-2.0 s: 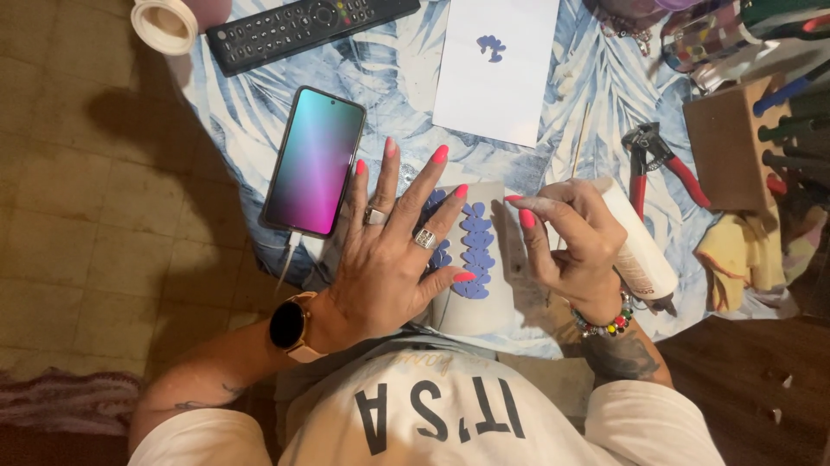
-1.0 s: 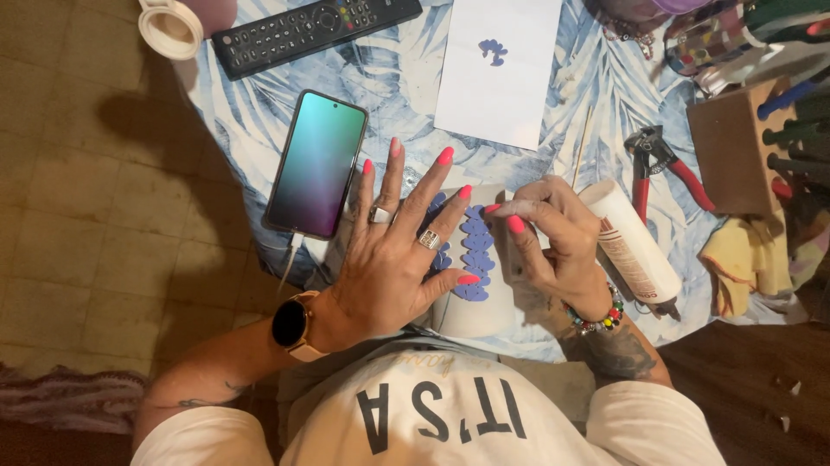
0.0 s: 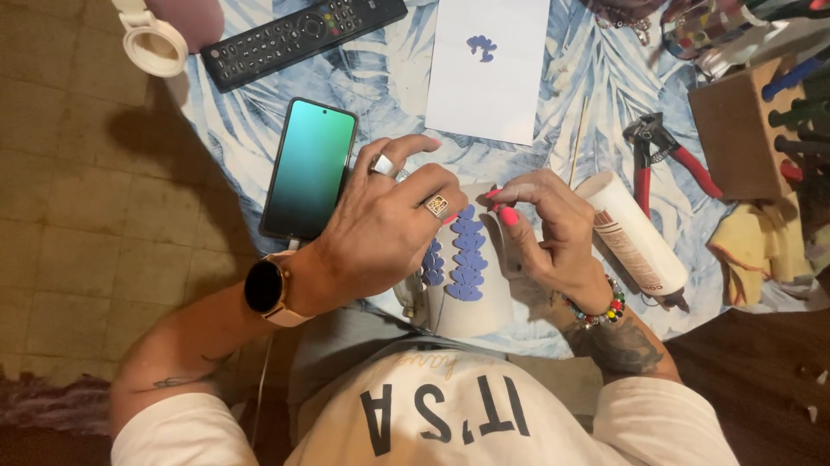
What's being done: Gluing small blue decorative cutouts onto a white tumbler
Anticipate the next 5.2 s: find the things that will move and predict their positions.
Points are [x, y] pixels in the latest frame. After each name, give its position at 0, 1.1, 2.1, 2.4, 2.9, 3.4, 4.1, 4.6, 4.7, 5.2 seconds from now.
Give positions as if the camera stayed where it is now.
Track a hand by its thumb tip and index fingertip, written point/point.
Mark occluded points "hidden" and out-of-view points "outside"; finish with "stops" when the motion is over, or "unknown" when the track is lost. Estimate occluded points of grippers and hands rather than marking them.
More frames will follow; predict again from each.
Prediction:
left hand: [426, 211]/[457, 206] [439, 199]/[456, 207] [484, 304]/[465, 199] [478, 300]/[469, 195] [469, 298]/[469, 197] [470, 298]/[467, 198] [469, 299]/[465, 197] [464, 296]/[450, 185] [466, 302]/[453, 191] [477, 302]/[456, 195]
right hand: [507, 209]/[493, 199] [507, 210]/[493, 197] [514, 208]/[492, 201] [513, 209]/[492, 202] [510, 209]/[488, 201] [500, 220]/[479, 217] [493, 235]/[475, 219] [509, 205]/[490, 196] [500, 204]/[486, 196] [482, 206]/[470, 200]

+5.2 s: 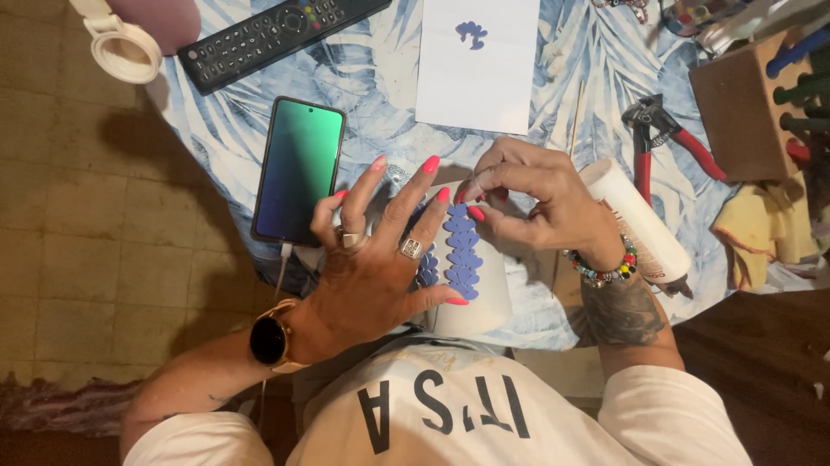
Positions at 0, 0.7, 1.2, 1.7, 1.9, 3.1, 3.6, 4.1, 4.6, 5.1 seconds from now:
small blue cutout: [477, 44] [477, 44] [477, 44] [477, 44] [477, 44] [477, 44] [478, 43] [520, 92] outside outside
left hand: [471, 305]/[446, 194] [464, 305]/[446, 195] [464, 300]/[446, 195] [469, 299]/[445, 197] [471, 295]/[444, 197] [428, 269]/[430, 201] [429, 255]/[425, 196] [441, 286]/[440, 220] [586, 429]/[580, 396] [599, 429]/[591, 429]
right hand: [475, 204]/[462, 198] [473, 208]/[463, 197] [476, 206]/[465, 195] [482, 203]/[465, 195] [482, 201]/[467, 196] [497, 52]/[499, 40] [485, 51]/[488, 40] [513, 93]/[521, 83] [609, 429]/[614, 417] outside/[630, 453]

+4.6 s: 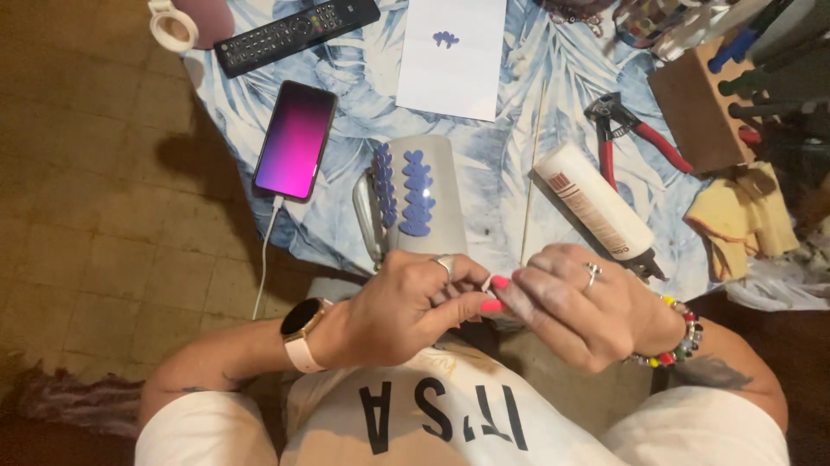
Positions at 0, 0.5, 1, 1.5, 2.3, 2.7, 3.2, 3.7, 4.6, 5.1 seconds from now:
white glue bottle with dark nozzle: [597, 207] [597, 207] [597, 207] [636, 165] [763, 301] [755, 300] [752, 323] [594, 180] [588, 186] [588, 186]
small blue cutout: [488, 286] [551, 376] [525, 339] [531, 328] [550, 363] [547, 366] [551, 352] [547, 421] [429, 196] [385, 80]
left hand: [489, 301]/[492, 283] [521, 334]/[518, 340] [508, 323]/[508, 310] [508, 298]/[501, 295] [507, 291]/[512, 296] [510, 293]/[511, 298] [508, 294]/[514, 297] [520, 335]/[513, 345] [447, 254]/[446, 276] [376, 185]/[375, 155]
right hand: [504, 294]/[506, 280] [544, 349]/[538, 339] [587, 252]/[623, 192] [616, 219]/[654, 204] [697, 350]/[710, 268] [685, 339]/[712, 267] [670, 341]/[758, 305] [597, 229]/[634, 196] [477, 237]/[462, 225] [437, 140]/[430, 132]

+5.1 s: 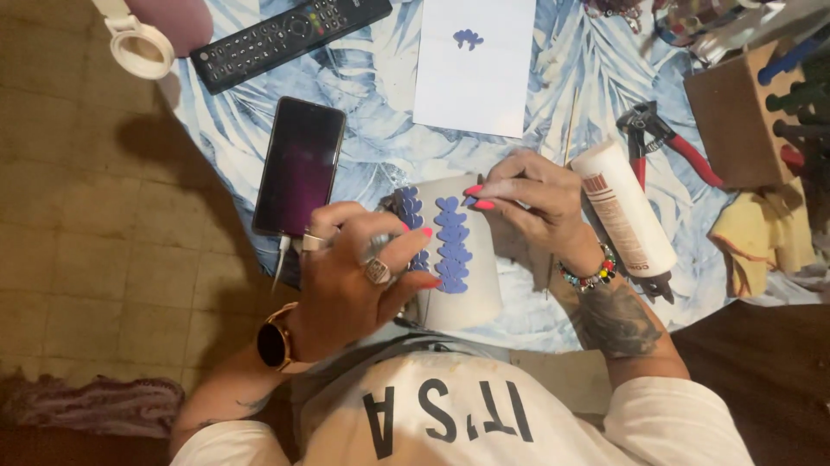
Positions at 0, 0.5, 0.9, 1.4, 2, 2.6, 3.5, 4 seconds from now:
left hand: [432, 285]/[426, 240] [434, 281]/[430, 220] [432, 285]/[428, 222] [441, 288]/[436, 221] [451, 290]/[449, 211] [454, 288]/[457, 211] [446, 290]/[434, 211] [447, 291]/[437, 212]

